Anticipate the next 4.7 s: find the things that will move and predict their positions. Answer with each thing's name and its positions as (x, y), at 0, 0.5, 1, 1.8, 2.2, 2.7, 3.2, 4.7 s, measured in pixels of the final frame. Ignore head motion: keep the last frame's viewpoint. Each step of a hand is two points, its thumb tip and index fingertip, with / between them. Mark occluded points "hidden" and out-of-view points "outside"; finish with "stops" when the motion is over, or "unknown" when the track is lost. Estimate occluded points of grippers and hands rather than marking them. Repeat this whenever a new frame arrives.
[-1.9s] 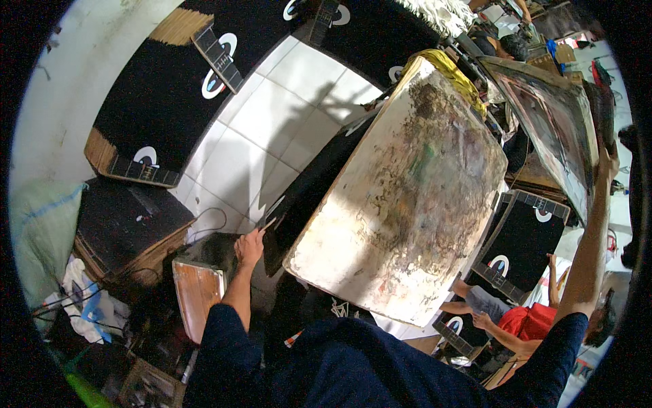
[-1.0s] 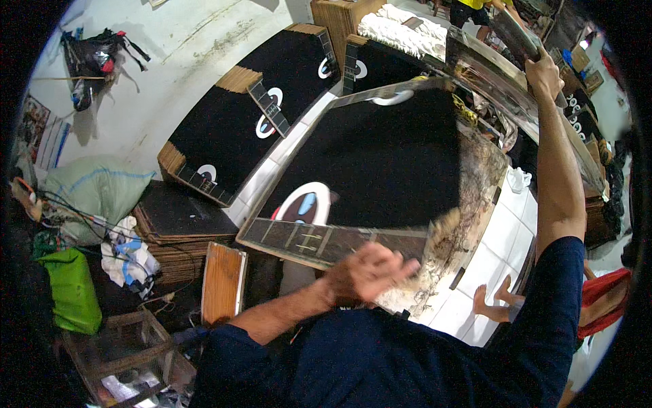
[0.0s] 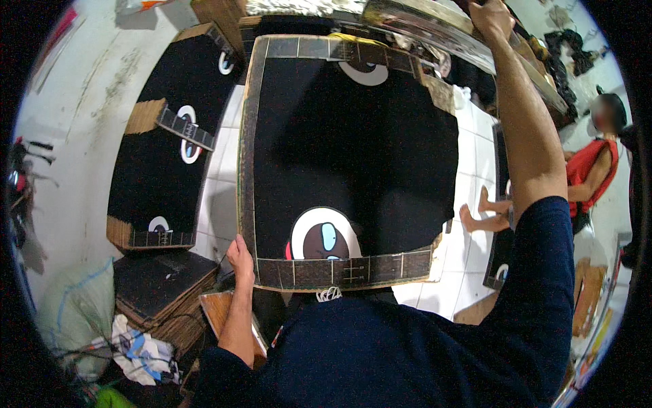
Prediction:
wooden screen printing frame: (458, 39) (465, 36) (468, 42) (464, 40) (430, 100) (412, 115) (410, 114) (398, 107)
ink squeegee: (467, 5) hidden hidden hidden (420, 107) (400, 106) (397, 120) (400, 74)
board with black eye-print fabric: (346, 158) (365, 172) (366, 174) (370, 168) (372, 162) stops
left hand: (237, 235)/(244, 247) (269, 229)/(264, 233) (282, 236)/(262, 230) (288, 210)/(261, 202) (330, 113)/(351, 114) (356, 173)/(336, 139) (355, 176)/(335, 141) (357, 179)/(338, 143)
right hand: (478, 4)/outside (477, 0)/outside outside (473, 0)/outside (431, 116)/(430, 100) (405, 112)/(406, 101) (402, 129)/(404, 117) (409, 82)/(410, 68)

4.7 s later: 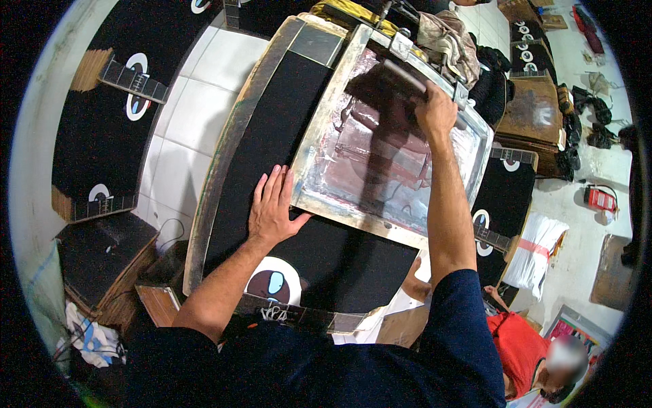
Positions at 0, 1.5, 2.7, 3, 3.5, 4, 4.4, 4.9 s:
wooden screen printing frame: (389, 138) (403, 144) (519, 141) (508, 69) (505, 63) (505, 61) (502, 63) (529, 87)
ink squeegee: (410, 84) (415, 88) (582, 89) (598, 76) (597, 77) (596, 77) (585, 55) hidden
board with black eye-print fabric: hidden hidden hidden (236, 187) (238, 182) (233, 184) (186, 140) (197, 303)
left hand: (306, 214)/(289, 170) (310, 212)/(286, 161) (267, 127)/(245, 75) (215, 233)/(213, 229) (230, 260)/(228, 243) (200, 257)/(200, 254) (149, 193)/(146, 191) (282, 379)/(292, 386)
right hand: (417, 99)/(426, 82) (414, 105)/(422, 89) (577, 138)/(598, 125) (598, 97)/(613, 95) (601, 105)/(613, 103) (600, 112)/(612, 100) (593, 97)/(606, 84) unknown

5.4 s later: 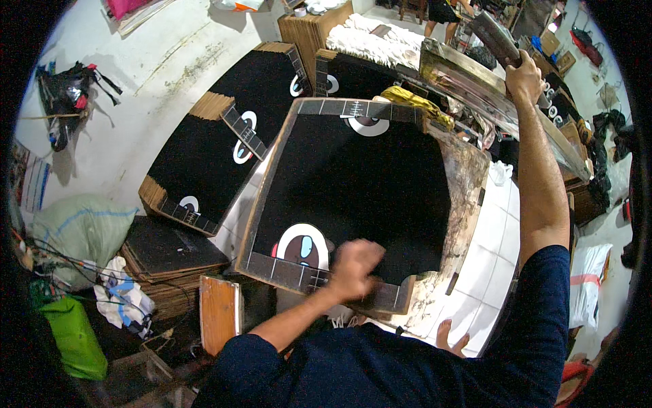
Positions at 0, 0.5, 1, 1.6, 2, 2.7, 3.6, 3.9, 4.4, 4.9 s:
wooden screen printing frame: (499, 102) (495, 102) (488, 104) (500, 108) (502, 113) (467, 154) (442, 179) stops
ink squeegee: (497, 41) (509, 48) (516, 60) hidden hidden (463, 149) (442, 146) (439, 163) (435, 171) (438, 167)
board with black eye-print fabric: (351, 199) (359, 193) (399, 223) (393, 226) (391, 223) (400, 206) stops
left hand: (368, 279)/(367, 256) (242, 236)/(246, 250) (289, 239)/(287, 252) (293, 255)/(281, 249) (297, 246)/(279, 237) (376, 139)/(390, 152) (377, 218)/(367, 183) (377, 220)/(368, 183) (375, 219)/(367, 184) (380, 215)/(367, 180)
right hand: (511, 63)/(518, 48) (522, 70)/(529, 57) (524, 77)/(530, 63) (520, 65)/(528, 53) (522, 53)/(531, 42) (473, 162)/(475, 147) (445, 154)/(448, 144) (442, 165)/(445, 157) (441, 176)/(443, 168) (443, 172)/(444, 162)

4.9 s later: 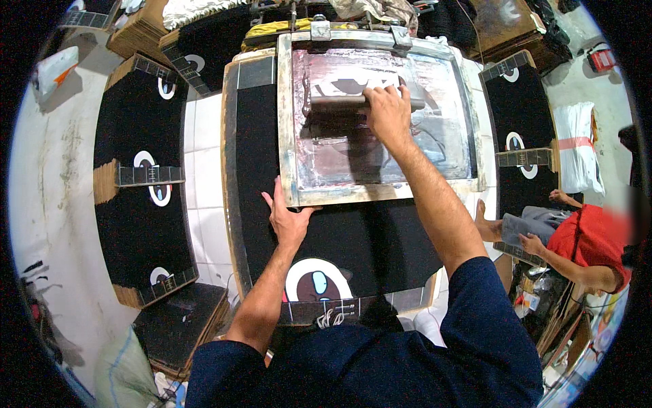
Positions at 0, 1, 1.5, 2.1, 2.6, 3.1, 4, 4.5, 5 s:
wooden screen printing frame: (377, 114) (376, 116) (388, 117) outside outside outside outside outside outside
ink squeegee: (362, 104) (356, 90) (377, 149) outside outside outside hidden hidden hidden
board with black eye-print fabric: hidden hidden hidden hidden hidden (278, 219) (246, 198) (182, 274) (285, 233)
left hand: (319, 205)/(279, 175) (313, 208)/(272, 180) (314, 200)/(266, 172) (220, 191)/(195, 174) (275, 283)/(281, 281) (286, 283)/(286, 273) (234, 279)/(234, 278) (145, 278)/(147, 280) (389, 315)/(400, 304)
right hand: (370, 107)/(367, 94) (363, 95)/(360, 81) (384, 159)/(380, 138) unknown

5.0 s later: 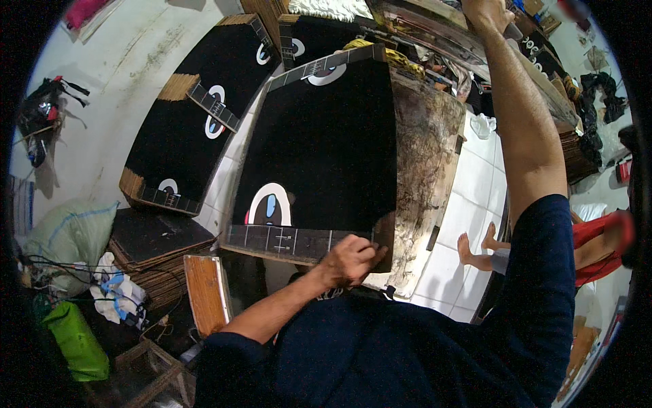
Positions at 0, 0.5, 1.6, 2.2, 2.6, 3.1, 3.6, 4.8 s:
wooden screen printing frame: (469, 46) (462, 45) (478, 62) (476, 63) (465, 41) (426, 109) (414, 126) (416, 126)
ink squeegee: hidden hidden hidden hidden hidden (417, 115) (417, 89) (402, 126)
board with black eye-print fabric: (318, 163) (316, 152) (361, 180) (362, 180) (367, 170) (362, 164) stops
left hand: (368, 260)/(383, 247) (234, 199)/(222, 197) (259, 219)/(250, 211) (264, 215)/(243, 203) (270, 209)/(250, 198) (327, 107)/(348, 117) (340, 171)/(334, 137) (342, 172)/(335, 139)
right hand: outside (475, 3)/outside (476, 2)/outside outside (476, 1)/outside (423, 127)/(426, 109) (421, 96)/(421, 86) (408, 130)/(409, 122)

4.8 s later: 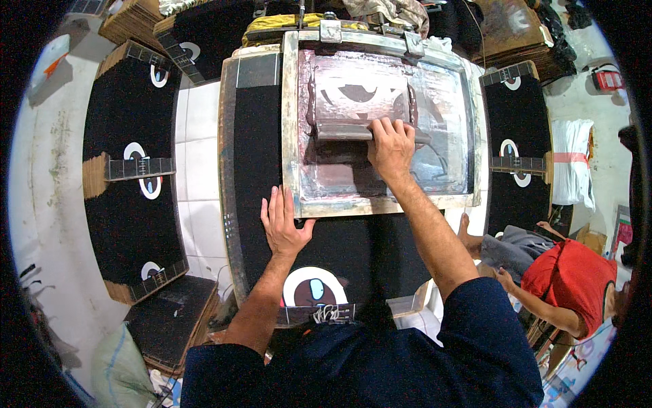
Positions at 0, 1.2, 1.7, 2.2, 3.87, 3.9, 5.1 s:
wooden screen printing frame: (382, 122) (375, 124) (385, 126) (429, 136) outside outside (462, 1)
ink squeegee: (365, 133) (357, 55) (370, 134) (418, 119) hidden hidden hidden
board with black eye-print fabric: hidden hidden hidden hidden (246, 220) (241, 216) (294, 304)
left hand: (313, 216)/(287, 188) (319, 216)/(264, 181) (314, 213)/(262, 179) (300, 186)/(205, 138) (243, 285)/(240, 283) (238, 281)/(234, 279) (393, 348)/(402, 341)
right hand: (374, 134)/(374, 124) (366, 68)/(369, 48) (388, 144)/(379, 130) (455, 133)/(452, 117) unknown

